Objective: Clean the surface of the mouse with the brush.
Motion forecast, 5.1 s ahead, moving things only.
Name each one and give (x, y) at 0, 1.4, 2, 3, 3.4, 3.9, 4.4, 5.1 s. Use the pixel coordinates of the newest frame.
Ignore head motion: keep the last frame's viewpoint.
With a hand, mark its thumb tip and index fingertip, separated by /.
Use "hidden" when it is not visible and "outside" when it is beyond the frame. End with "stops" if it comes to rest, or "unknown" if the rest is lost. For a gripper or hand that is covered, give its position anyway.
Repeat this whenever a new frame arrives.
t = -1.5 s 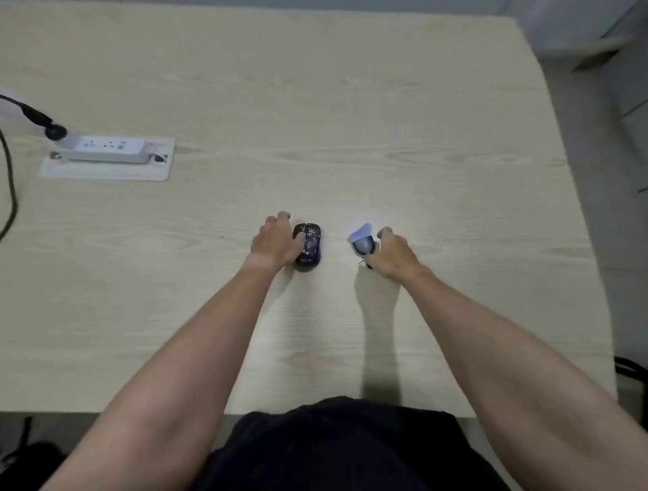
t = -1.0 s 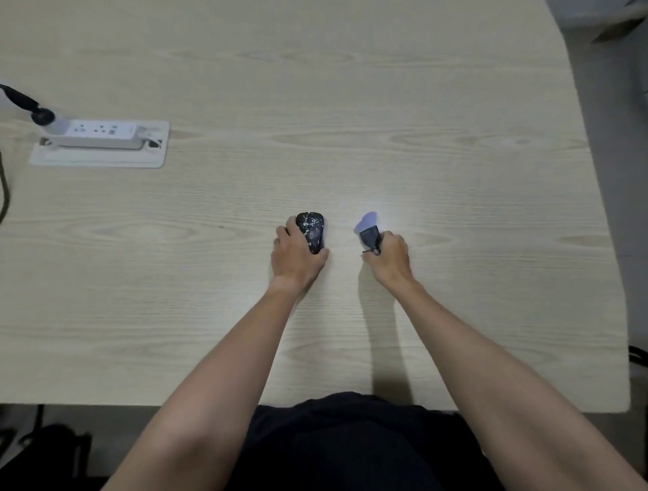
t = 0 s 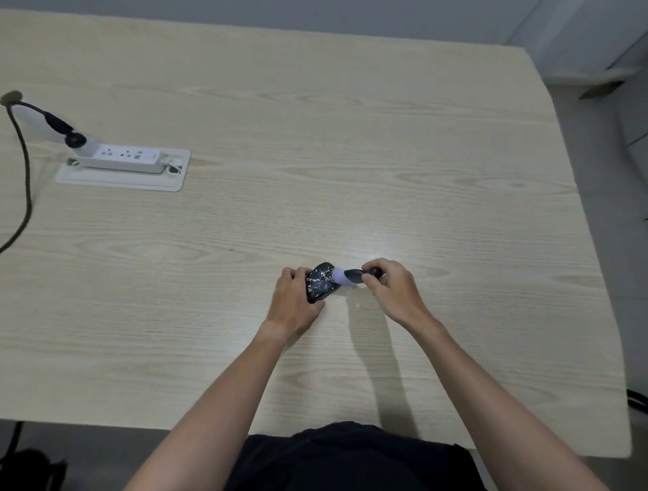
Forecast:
black computer mouse: (320, 282) (310, 290) (311, 288) (306, 287) (307, 281) (305, 280) (306, 277) (312, 287)
black brush with lavender bristles: (353, 275) (327, 275) (328, 270) (321, 274) (322, 266) (318, 265) (326, 266) (342, 267)
left hand: (323, 303)/(310, 272) (315, 307)/(305, 276) (313, 306)/(298, 282) (319, 303)/(300, 285) (318, 295)/(300, 289) (316, 291)/(300, 294) (318, 290)/(299, 290) (313, 308)/(299, 283)
right hand: (365, 274)/(362, 271) (338, 265)/(339, 270) (334, 263)/(337, 268) (326, 269)/(330, 272) (327, 260)/(329, 262) (325, 259)/(327, 262) (334, 261)/(335, 262) (347, 262)/(350, 266)

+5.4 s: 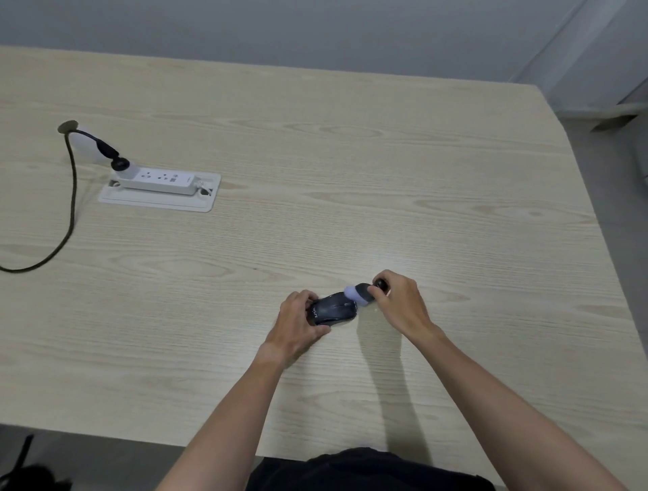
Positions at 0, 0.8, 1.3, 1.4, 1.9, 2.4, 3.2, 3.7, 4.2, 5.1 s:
black brush with lavender bristles: (364, 293) (356, 305) (369, 303) (355, 307) (367, 296) (347, 305) (361, 295) (350, 294) (350, 294) (358, 284)
left hand: (330, 331)/(320, 304) (329, 333)/(319, 303) (331, 333)/(319, 303) (327, 332)/(319, 302) (309, 326)/(322, 297) (306, 312)/(302, 288) (321, 300)/(321, 287) (356, 320)/(317, 296) (345, 324)/(317, 302) (324, 335)/(320, 303)
right hand: (372, 287)/(374, 291) (366, 299)/(370, 303) (378, 303)/(381, 308) (366, 306)/(370, 310) (371, 293)/(374, 298) (356, 301)/(360, 305) (364, 291)/(369, 295) (358, 290)/(362, 294) (358, 291)/(361, 295) (366, 277)/(368, 281)

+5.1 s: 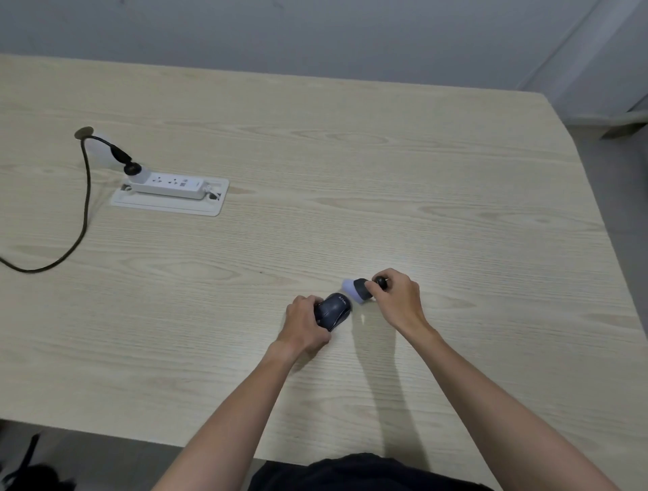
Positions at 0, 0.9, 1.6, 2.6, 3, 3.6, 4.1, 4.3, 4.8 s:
black computer mouse: (331, 312) (330, 322) (325, 324) (325, 325) (324, 326) (323, 321) (327, 317) (326, 315) (331, 314)
black brush with lavender bristles: (362, 289) (356, 302) (345, 303) (344, 323) (355, 313) (349, 315) (356, 302) (352, 304) (360, 298)
left hand: (329, 339)/(325, 308) (318, 341)/(319, 302) (306, 339)/(322, 306) (304, 338)/(321, 304) (305, 333)/(323, 304) (320, 320)/(305, 310) (330, 318)/(316, 299) (346, 329)/(315, 312) (337, 333)/(318, 315)
right hand: (371, 282)/(373, 286) (366, 291)/(364, 296) (352, 292)/(353, 297) (352, 320)/(355, 322) (362, 311)/(364, 314) (358, 312)/(362, 315) (367, 300)/(369, 302) (362, 303)/(365, 307) (365, 294)/(368, 298)

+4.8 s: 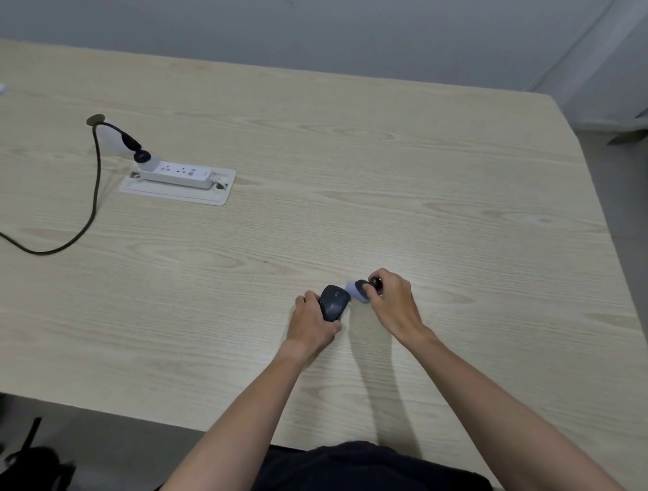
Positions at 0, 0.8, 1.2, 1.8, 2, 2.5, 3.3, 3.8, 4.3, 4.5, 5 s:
black brush with lavender bristles: (362, 289) (359, 289) (366, 297) (368, 299) (360, 292) (367, 294) (369, 308) (377, 304) (358, 305) (367, 295) (355, 284)
left hand: (338, 323)/(321, 305) (333, 338)/(328, 311) (331, 337)/(329, 313) (331, 337)/(329, 313) (331, 337)/(330, 314) (331, 336)/(336, 310) (330, 331)/(327, 308) (333, 328)/(326, 304) (309, 322)/(319, 289) (306, 312)/(302, 293) (335, 302)/(313, 286)
right hand: (367, 285)/(370, 289) (360, 280)/(361, 285) (375, 295)/(377, 299) (374, 294)/(377, 299) (367, 287)/(369, 290) (373, 286)/(374, 290) (375, 308)/(380, 314) (378, 304)/(386, 310) (362, 299)/(365, 305) (366, 290)/(369, 296) (360, 282)/(363, 287)

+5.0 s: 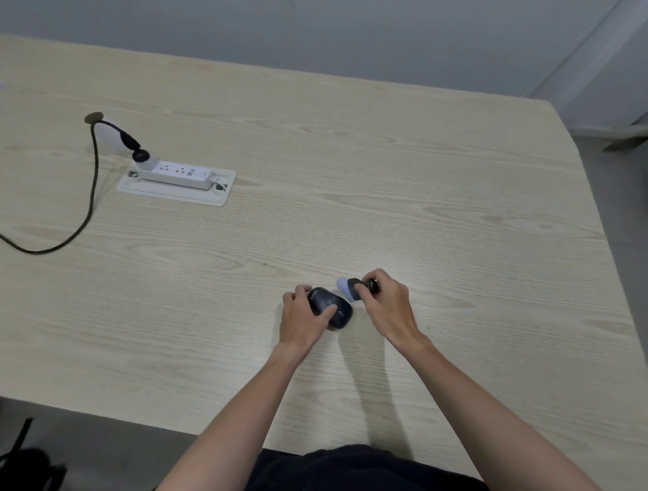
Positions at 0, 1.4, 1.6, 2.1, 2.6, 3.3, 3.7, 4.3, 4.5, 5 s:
black computer mouse: (330, 308) (325, 309) (322, 310) (326, 310) (326, 315) (325, 319) (325, 321) (322, 313) stops
black brush with lavender bristles: (355, 289) (353, 296) (348, 299) (354, 296) (344, 302) (348, 303) (347, 305) (344, 305) (353, 298) (345, 303)
left hand: (334, 305)/(313, 289) (343, 327)/(315, 294) (336, 327)/(311, 302) (334, 331)/(316, 303) (317, 334)/(318, 304) (307, 329)/(323, 302) (304, 329)/(326, 302) (311, 328)/(308, 291) (314, 329)/(311, 292) (316, 326)/(311, 291)
right hand: (360, 286)/(363, 291) (360, 295)/(362, 297) (360, 302)/(359, 301) (363, 297)/(363, 296) (356, 299)/(354, 296) (359, 301)/(359, 301) (357, 302)/(357, 302) (355, 302)/(356, 302) (361, 296)/(362, 296) (355, 299)/(356, 300)

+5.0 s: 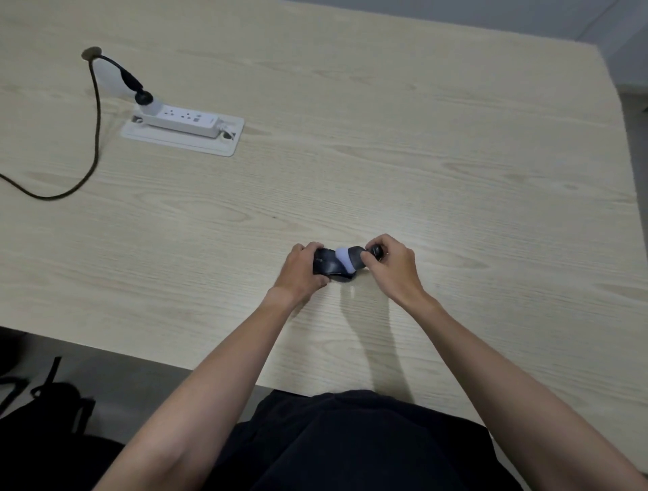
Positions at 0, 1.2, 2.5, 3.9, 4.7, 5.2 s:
black brush with lavender bristles: (356, 257) (334, 252) (331, 236) (357, 249) (368, 258) (375, 260)
left hand: (326, 280)/(321, 246) (331, 289)/(325, 255) (356, 271)/(317, 269) (339, 283)/(320, 264) (342, 281)/(324, 269) (348, 277)/(322, 271)
right hand: (367, 254)/(368, 254) (339, 247)/(341, 247) (335, 235)/(336, 236) (365, 245)/(365, 247) (375, 259)/(376, 260) (384, 269)/(384, 268)

